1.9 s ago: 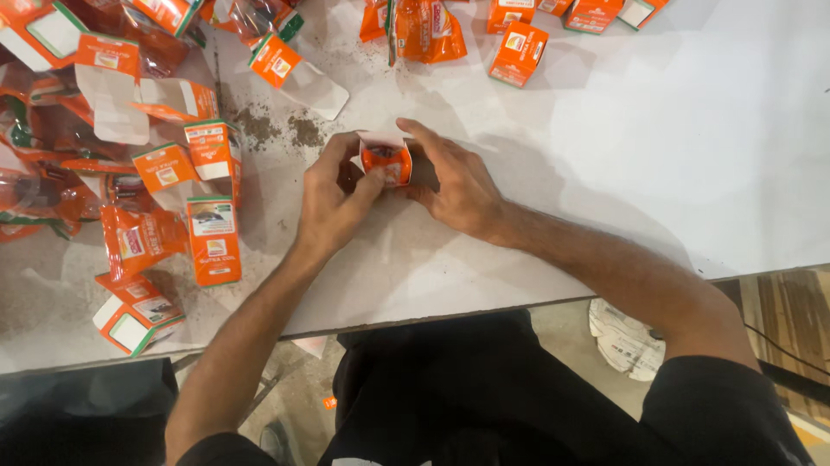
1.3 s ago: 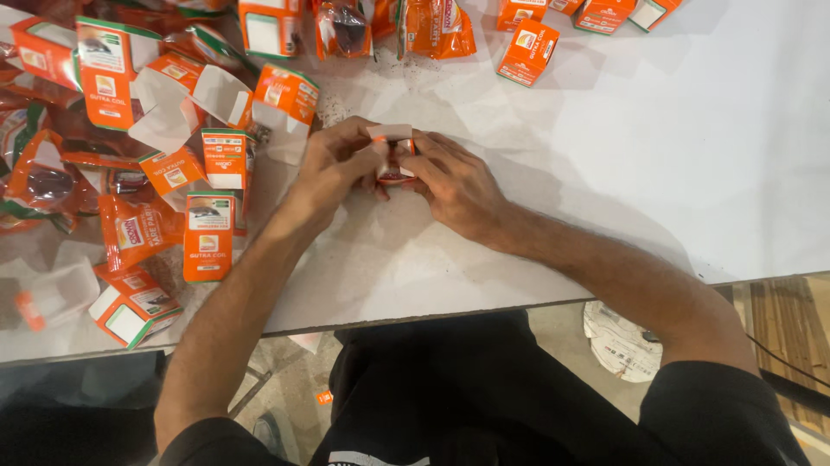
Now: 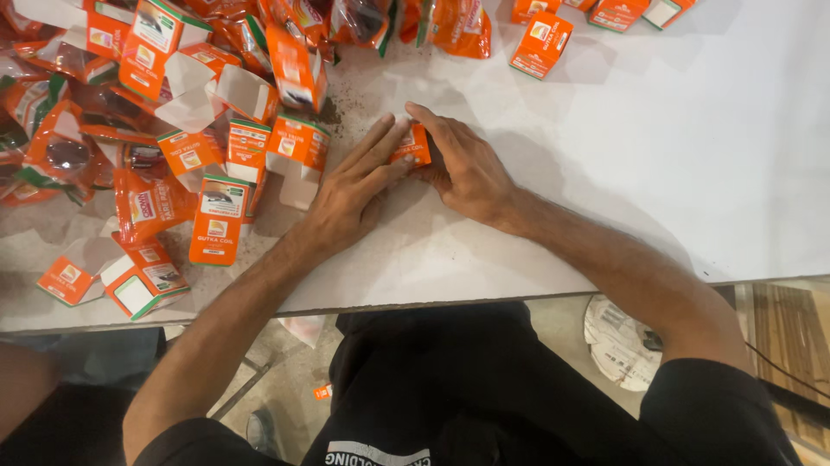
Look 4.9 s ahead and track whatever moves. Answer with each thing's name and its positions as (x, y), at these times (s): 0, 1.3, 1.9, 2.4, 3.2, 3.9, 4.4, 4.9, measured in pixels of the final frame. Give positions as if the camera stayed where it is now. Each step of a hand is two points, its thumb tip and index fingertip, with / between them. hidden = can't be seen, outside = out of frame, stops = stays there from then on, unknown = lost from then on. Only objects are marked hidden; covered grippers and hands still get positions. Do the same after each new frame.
small orange carton: (410, 145) (584, 28) stops
small orange carton: (297, 71) (402, 207) (420, 164) (410, 166) (405, 159) (414, 163) (538, 30) (538, 30)
small orange carton: (298, 145) (298, 145) (298, 145) (298, 145) (298, 145) (298, 145) (283, 173) (418, 136)
orange and green plastic packet: (363, 21) (360, 22) (401, 191) (405, 165) (408, 162) hidden hidden hidden
orange and green plastic packet: hidden (300, 26) (300, 26) (300, 26) (300, 26) (300, 26) (300, 26) (349, 96)
left hand: (390, 178)/(403, 161) (364, 87)/(384, 54) (389, 208)/(394, 187) (407, 157)/(393, 127) (407, 154)/(399, 146) (417, 195)/(406, 180) (287, 195)/(305, 165) (300, 54)/(307, 5)
right hand: (417, 176)/(412, 105) (406, 221)/(402, 179) (410, 195)/(419, 138) (415, 194)/(419, 136) (415, 186)/(424, 155) (423, 189)/(429, 126) (446, 144)/(452, 84) (419, 175)/(425, 111)

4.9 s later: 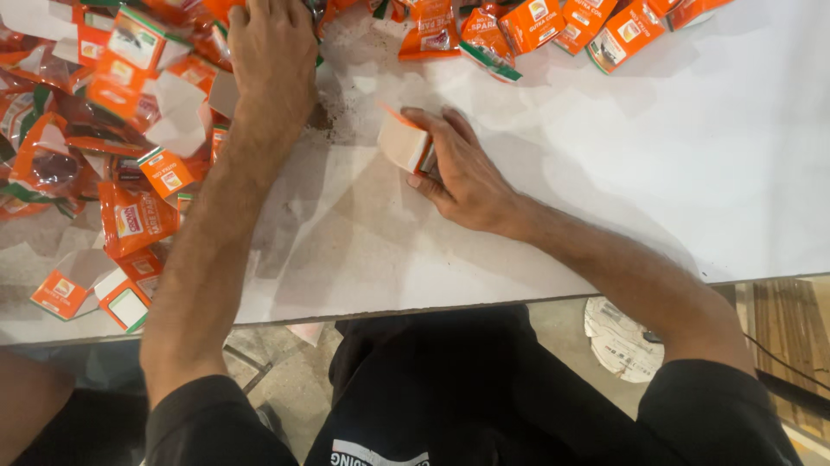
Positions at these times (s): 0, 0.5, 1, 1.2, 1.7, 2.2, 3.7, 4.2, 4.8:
small orange carton: (409, 142) (428, 153) (405, 145) (399, 148) (402, 149) (408, 151) (512, 97) stops
small orange carton: hidden (228, 126) (228, 126) (228, 126) (228, 126) (228, 126) (423, 135) (416, 156) (414, 150)
orange and green plastic packet: (338, 101) (386, 165) (402, 150) (398, 146) (404, 149) hidden hidden hidden hidden
orange and green plastic packet: hidden (313, 19) (313, 19) (313, 19) (313, 19) (313, 19) (338, 15) (408, 169) (412, 150)
left hand: (290, 54)/(295, 4) (392, 170)/(370, 162) (394, 157)/(391, 130) (402, 142)/(387, 119) (385, 136)/(390, 134) (407, 175)/(401, 153) (323, 18)/outside (417, 186)/(408, 157) (415, 186)/(395, 132)
right hand: (414, 176)/(418, 112) (416, 184)/(420, 130) (417, 184)/(420, 127) (416, 184)/(423, 123) (414, 180)/(409, 146) (429, 177)/(440, 141) (415, 165)/(426, 111) (428, 172)/(422, 128) (418, 184)/(423, 109)

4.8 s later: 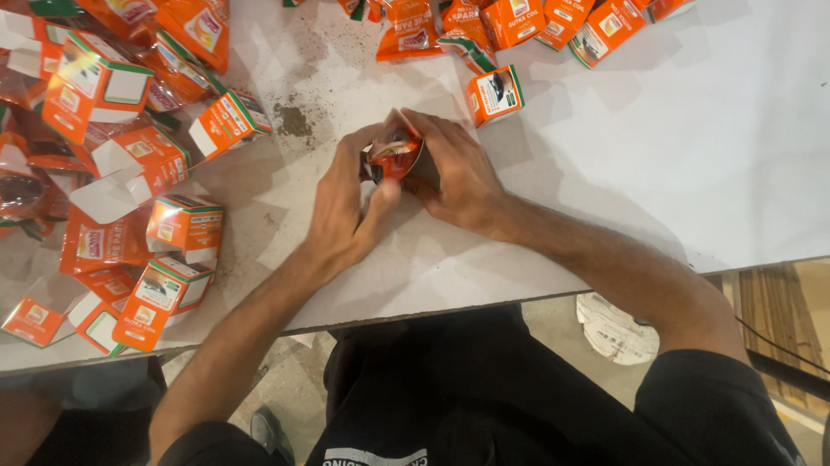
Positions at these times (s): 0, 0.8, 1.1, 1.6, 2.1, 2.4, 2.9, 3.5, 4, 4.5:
small orange carton: (396, 153) (377, 151) (381, 155) (392, 160) (392, 156) (392, 156) (396, 163) (538, 64) stops
small orange carton: (228, 123) (228, 123) (228, 123) (228, 123) (228, 123) (228, 123) (228, 123) (402, 154) (444, 101) (454, 104)
left hand: (399, 189)/(376, 135) (374, 143)/(373, 140) (360, 158)/(372, 148) (399, 191)/(392, 149) (389, 174)/(382, 170) (390, 180)/(380, 172) (400, 207)/(398, 177) (399, 179)/(395, 153) (416, 130)/(411, 62) (396, 61)/(431, 2)
right hand: (402, 186)/(403, 109) (396, 182)/(405, 127) (407, 180)/(387, 142) (409, 181)/(411, 132) (405, 183)/(405, 127) (397, 184)/(394, 115) (400, 190)/(388, 115) (433, 153)/(424, 84) (475, 72)/(445, 86) (449, 106)/(444, 61)

